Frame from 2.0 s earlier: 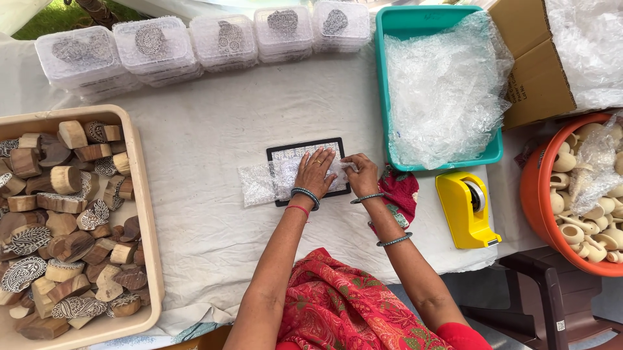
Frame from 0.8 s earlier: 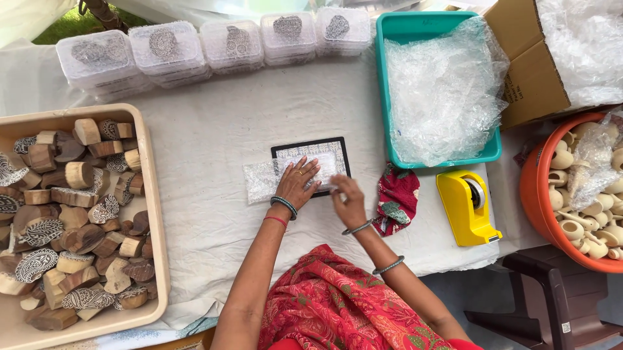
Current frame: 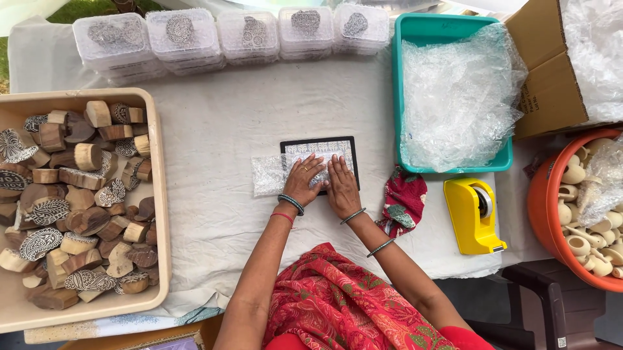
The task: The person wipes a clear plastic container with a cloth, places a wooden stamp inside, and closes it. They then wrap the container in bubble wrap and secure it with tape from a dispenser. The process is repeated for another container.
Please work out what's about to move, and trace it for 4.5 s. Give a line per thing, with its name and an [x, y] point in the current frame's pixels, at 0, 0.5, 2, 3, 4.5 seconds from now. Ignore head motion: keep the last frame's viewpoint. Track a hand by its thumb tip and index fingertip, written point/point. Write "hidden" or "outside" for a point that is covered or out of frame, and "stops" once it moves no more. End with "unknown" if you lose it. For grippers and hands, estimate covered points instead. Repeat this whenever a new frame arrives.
left hand: [322, 183]/[325, 166] [317, 182]/[322, 160] [330, 199]/[326, 174] stops
right hand: [327, 180]/[328, 161] [349, 163]/[351, 146] [329, 169]/[334, 146] [342, 165]/[332, 153] [513, 222]/[512, 224]

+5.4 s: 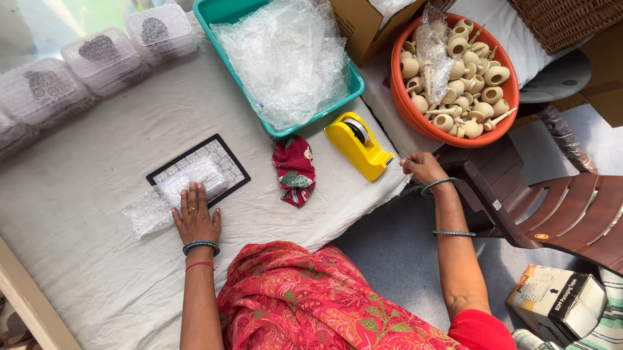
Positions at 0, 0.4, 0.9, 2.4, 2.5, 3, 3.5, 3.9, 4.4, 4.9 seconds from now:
left hand: [218, 209]/[199, 184] [219, 209]/[201, 183] [216, 216]/[196, 191] [214, 217]/[200, 189] [215, 217]/[201, 189] [217, 215]/[203, 188] [206, 214]/[198, 189] [220, 202]/[210, 184] [208, 203]/[202, 187] [210, 206]/[206, 187]
right hand: [400, 161]/[403, 166] [393, 170]/[395, 173] [336, 159]/[338, 159] [187, 183]/[213, 158] [192, 179]/[216, 157] [339, 140]/[340, 142] [233, 188]/[228, 184] [357, 150]/[358, 147] [389, 138]/[392, 133] [208, 194]/[191, 177]

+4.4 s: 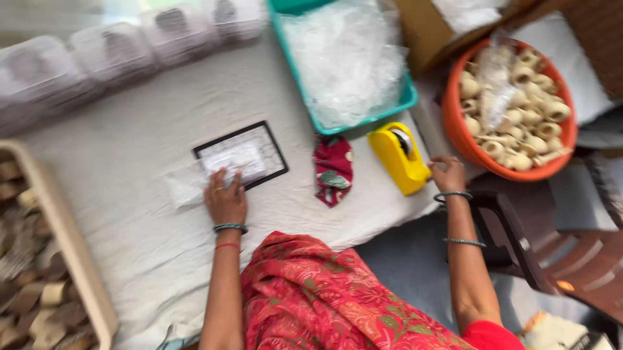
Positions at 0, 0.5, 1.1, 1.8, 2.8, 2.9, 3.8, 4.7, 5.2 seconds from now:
left hand: [241, 188]/[239, 172] [242, 191]/[242, 172] [224, 203]/[215, 188] [215, 192]/[215, 190] [205, 176]/[210, 172] [201, 177]/[206, 172] [204, 172]/[199, 176] [219, 165]/[232, 166] [226, 185]/[213, 164]
right hand: [429, 163]/[434, 158] [245, 179]/[232, 160] [244, 186]/[232, 168] [232, 200]/[218, 179] [219, 184]/[213, 165] [216, 185]/[205, 162] [218, 184]/[212, 173] [230, 166]/[234, 151] [237, 166]/[236, 157]

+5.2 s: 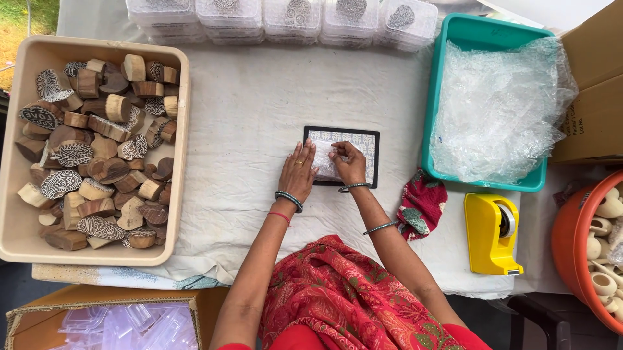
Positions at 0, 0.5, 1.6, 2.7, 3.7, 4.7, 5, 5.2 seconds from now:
bubble-wrapped clear plastic container: [333, 159] [332, 158] [334, 159] [334, 159] [332, 159] [340, 151] stops
left hand: [315, 166]/[313, 143] [325, 163]/[323, 142] [313, 172]/[321, 151] [325, 164]/[326, 140] [330, 170]/[331, 144] [330, 160]/[328, 135] stops
right hand: [330, 153]/[333, 146] [344, 161]/[345, 148] [333, 166]/[333, 152] [348, 162]/[350, 143] [349, 162]/[348, 146] [514, 240]/[515, 241] [508, 246]/[507, 248] [527, 252]/[524, 256]

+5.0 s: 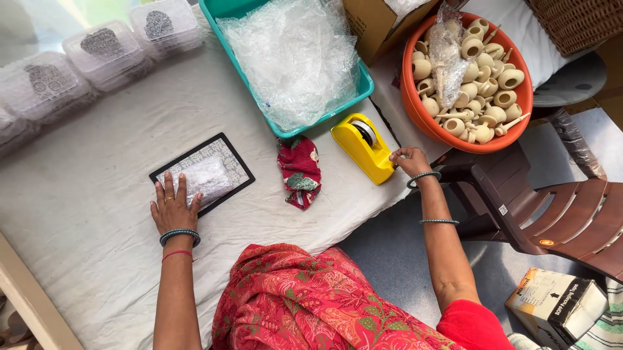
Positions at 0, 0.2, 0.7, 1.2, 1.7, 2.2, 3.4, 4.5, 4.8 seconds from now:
bubble-wrapped clear plastic container: [204, 181] [206, 178] [204, 179] [199, 184] [197, 191] [198, 190] [200, 177] [202, 180] [203, 186]
right hand: [391, 158]/[392, 158] [401, 154]/[404, 158] [399, 172]/[402, 176] [361, 166]/[364, 166] [193, 193]/[202, 188] [208, 193]/[221, 177] [396, 150]/[399, 154] [402, 143]/[402, 142] [222, 172]/[225, 172]

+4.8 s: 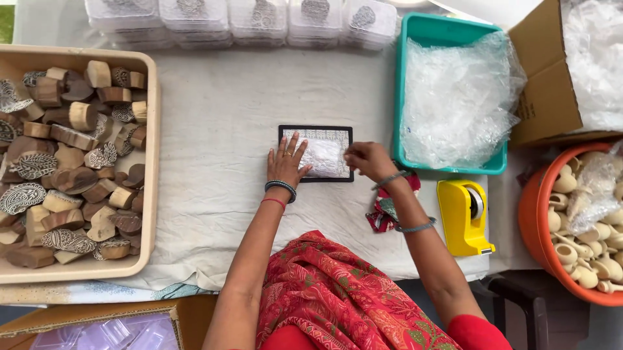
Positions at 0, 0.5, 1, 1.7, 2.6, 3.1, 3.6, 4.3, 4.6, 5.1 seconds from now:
bubble-wrapped clear plastic container: [314, 157] [316, 158] [317, 158] [312, 142] [311, 153] [305, 153] [278, 55] [250, 8] stops
left hand: [311, 166]/[306, 140] [312, 168]/[308, 141] [313, 170]/[310, 142] [267, 139]/[282, 140] [292, 155]/[287, 133] [254, 197]/[248, 187] [241, 204]/[250, 204] [251, 215]/[260, 216] [250, 213]/[259, 215] [242, 205]/[250, 209]
right hand: [346, 157]/[346, 158] [315, 146]/[321, 144] [334, 148]/[342, 144] [341, 158]/[339, 141] [318, 174]/[328, 134] [322, 171]/[319, 128] [296, 88]/[303, 37] [273, 41]/outside [267, 39]/outside [314, 155]/[315, 147]

